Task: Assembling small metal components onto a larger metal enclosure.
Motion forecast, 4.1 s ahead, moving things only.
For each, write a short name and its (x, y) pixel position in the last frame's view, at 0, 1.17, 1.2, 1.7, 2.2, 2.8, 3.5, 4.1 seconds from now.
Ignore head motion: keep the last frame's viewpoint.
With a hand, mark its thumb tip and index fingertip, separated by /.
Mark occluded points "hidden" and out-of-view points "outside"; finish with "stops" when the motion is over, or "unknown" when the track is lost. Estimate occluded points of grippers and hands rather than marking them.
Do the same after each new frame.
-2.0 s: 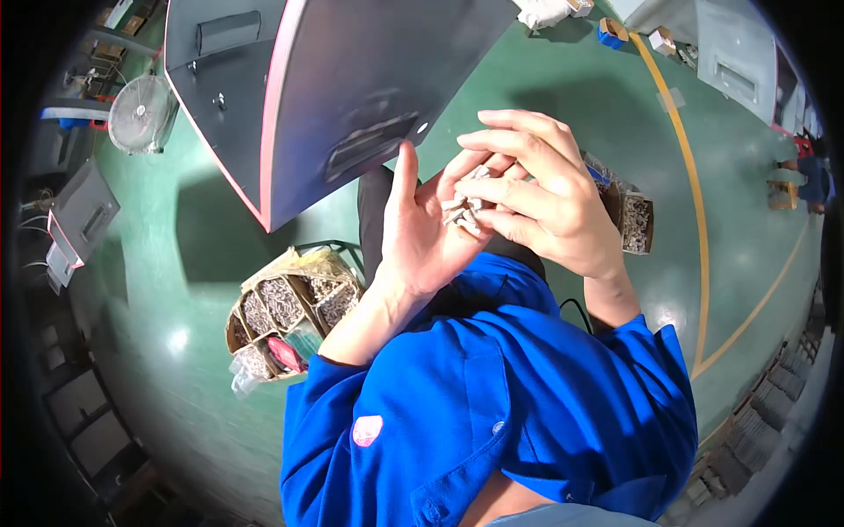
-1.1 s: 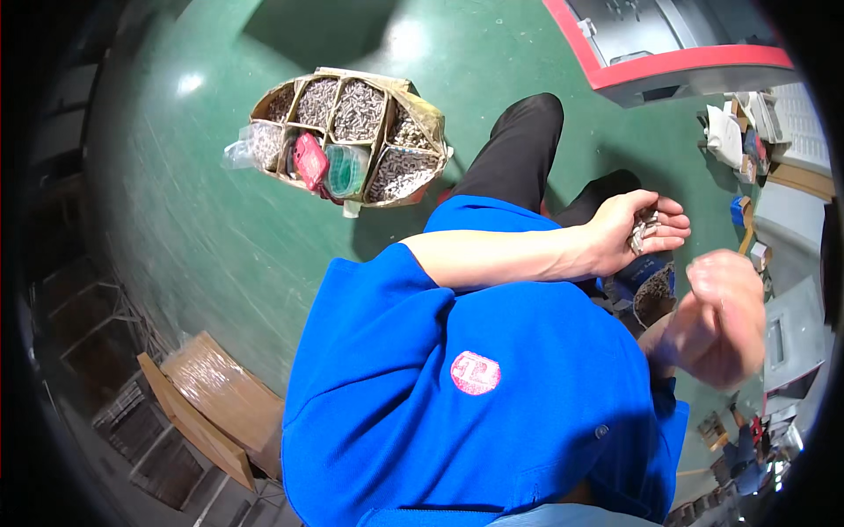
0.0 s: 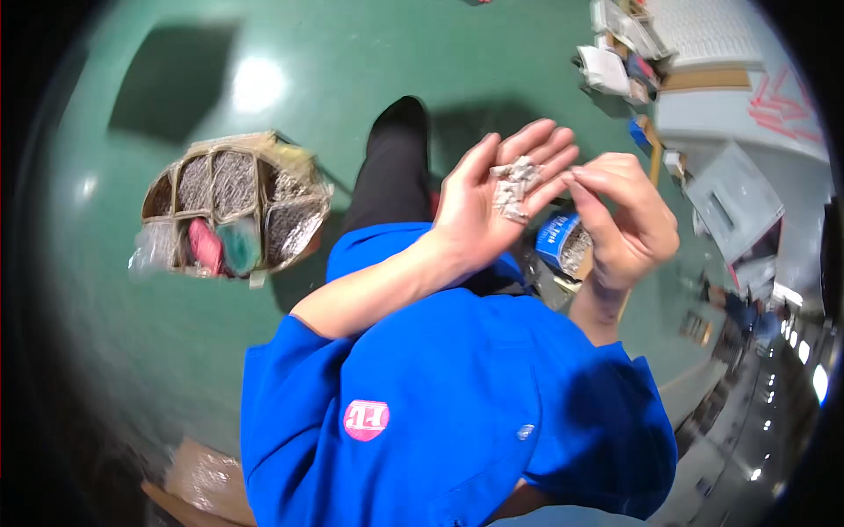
handful of small white plugs: (514, 187) hidden hidden hidden hidden (470, 222) (436, 202) hidden
left hand: (493, 131)/(547, 125) (430, 127)/(466, 124) (430, 127)/(465, 124) (450, 135)/(470, 149) (483, 163)/(481, 185) (516, 195)/(504, 212) (476, 181)/(467, 195) (480, 203)/(457, 218)
right hand: (567, 188)/(581, 172) (424, 163)/(432, 160) (426, 164)/(433, 163) (454, 160)/(463, 163) (481, 193)/(487, 186) (504, 228)/(513, 223) (476, 196)/(482, 191) (472, 225)/(477, 220)

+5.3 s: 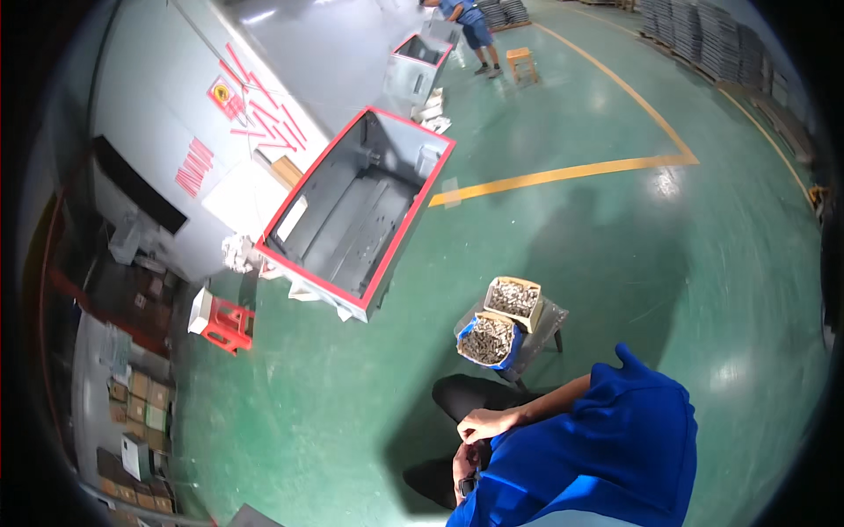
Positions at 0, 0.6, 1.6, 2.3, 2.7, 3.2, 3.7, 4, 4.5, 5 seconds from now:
gray metal enclosure with red rim: (353, 213) (353, 213) (353, 213) (353, 213) (353, 213) (353, 213) (353, 213) (325, 318) (314, 323) (303, 336)
small white plug: hidden hidden hidden hidden hidden hidden hidden hidden (469, 439) (463, 398)
left hand: (464, 440)/(474, 441) (470, 441)/(477, 446) (473, 445)/(484, 444) (473, 445)/(483, 446) (476, 444)/(485, 446) (474, 444)/(483, 450) (394, 435)/(406, 435) (338, 414)/(361, 416) (316, 429)/(336, 432) (325, 442)/(332, 442)
right hand: (469, 442)/(468, 439) (471, 442)/(471, 438) (475, 445)/(477, 441) (473, 447)/(474, 442) (472, 448)/(475, 442) (472, 447)/(473, 442) (462, 437)/(463, 433) (462, 436)/(464, 430) (463, 437)/(468, 433) (458, 390)/(458, 390)

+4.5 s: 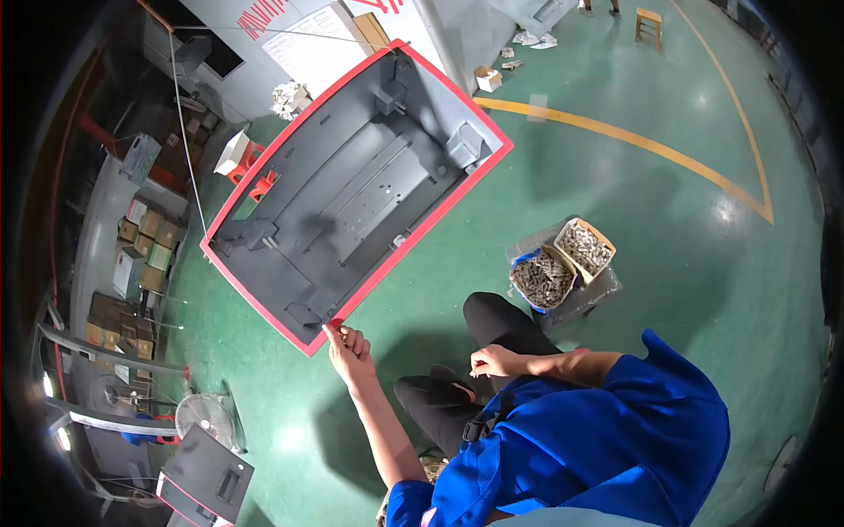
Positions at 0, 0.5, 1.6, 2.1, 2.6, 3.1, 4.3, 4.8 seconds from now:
handful of small white plugs: hidden hidden (467, 343) (461, 341) (447, 346) (416, 388) (384, 422) hidden
gray metal enclosure with red rim: (356, 195) (337, 207) (341, 263) (346, 264) (351, 271) (356, 280) (311, 327) (290, 341)
small white plug: (473, 374) (495, 332) (409, 191) (393, 166) (361, 221) (301, 347) stops
left hand: (322, 326)/(344, 334) (325, 337)/(333, 339) (443, 329)/(463, 311) (436, 333)/(447, 315) (425, 340)/(429, 323) (399, 380)/(399, 367) (375, 388)/(376, 384) (372, 389)/(375, 383)
right hand: (473, 375)/(479, 371) (493, 327)/(493, 327) (421, 197)/(419, 191) (402, 171)/(406, 162) (389, 197)/(406, 193) (485, 430)/(478, 429) outside outside

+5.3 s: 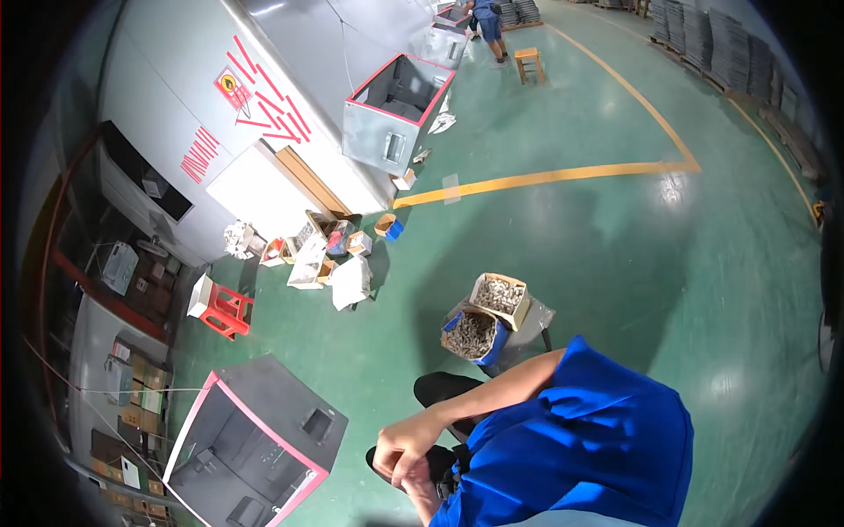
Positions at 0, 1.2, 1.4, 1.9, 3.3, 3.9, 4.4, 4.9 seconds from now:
left hand: (394, 452)/(398, 448) (443, 463)/(454, 465) (447, 464)/(457, 465) (456, 461)/(466, 462) (457, 442)/(466, 444) (463, 440)/(473, 442) (456, 439)/(466, 442) (453, 441)/(462, 441)
right hand: (398, 485)/(407, 474) (464, 457)/(464, 451) (466, 455)/(466, 449) (474, 450)/(473, 444) (467, 453)/(464, 451) (466, 452)/(466, 444) (431, 387)/(437, 391) (480, 332)/(474, 325)

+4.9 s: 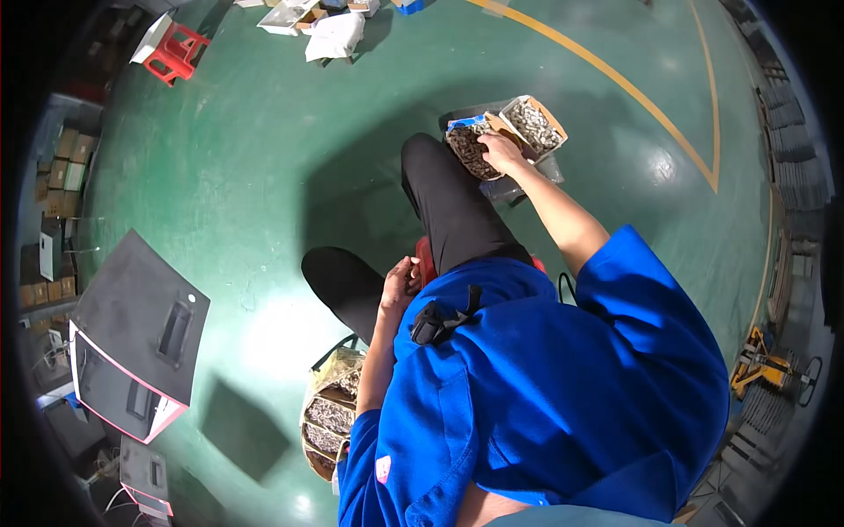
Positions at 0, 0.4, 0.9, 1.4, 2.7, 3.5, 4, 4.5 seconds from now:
gray metal enclosure with red rim: outside outside outside outside outside outside (322, 9) (320, 2)
small white plug: hidden hidden (484, 144) (464, 115) hidden hidden hidden hidden
left hand: (405, 257)/(415, 260) (405, 256)/(416, 259) (408, 251)/(417, 256) (409, 251)/(418, 255) (406, 247)/(418, 249) (406, 246)/(417, 249) (405, 246)/(417, 248) (369, 168)/(382, 157)
right hand: (485, 152)/(482, 140) (482, 158)/(479, 152) (483, 138)/(479, 142) (461, 107)/(465, 107) outside outside outside outside

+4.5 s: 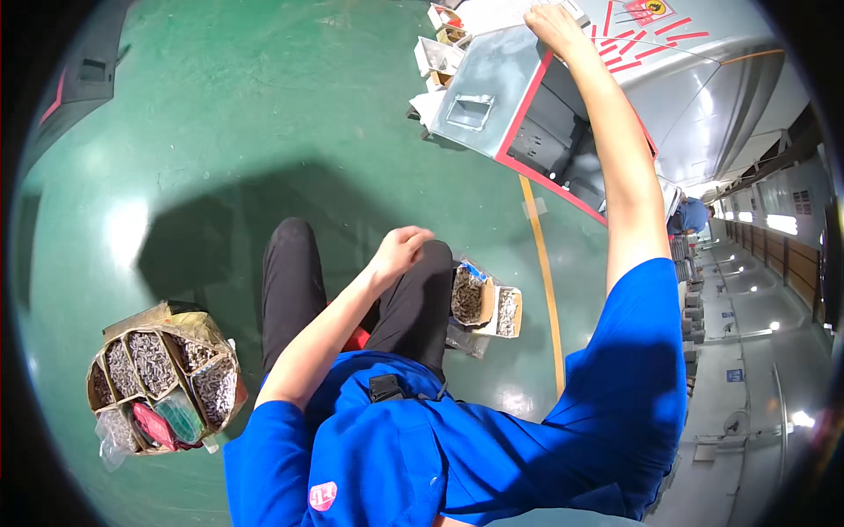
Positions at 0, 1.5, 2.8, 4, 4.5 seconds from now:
gray metal enclosure with red rim: (534, 116) (491, 107) (497, 116) (477, 109) (477, 109)
left hand: (426, 235)/(436, 238) (447, 213)/(444, 174) (404, 211)/(415, 193) (360, 255)/(378, 261) (368, 273)/(386, 268)
right hand: (532, 9)/(532, 3) outside (482, 280)/(488, 288) (461, 306)/(461, 301) (448, 306)/(453, 302)

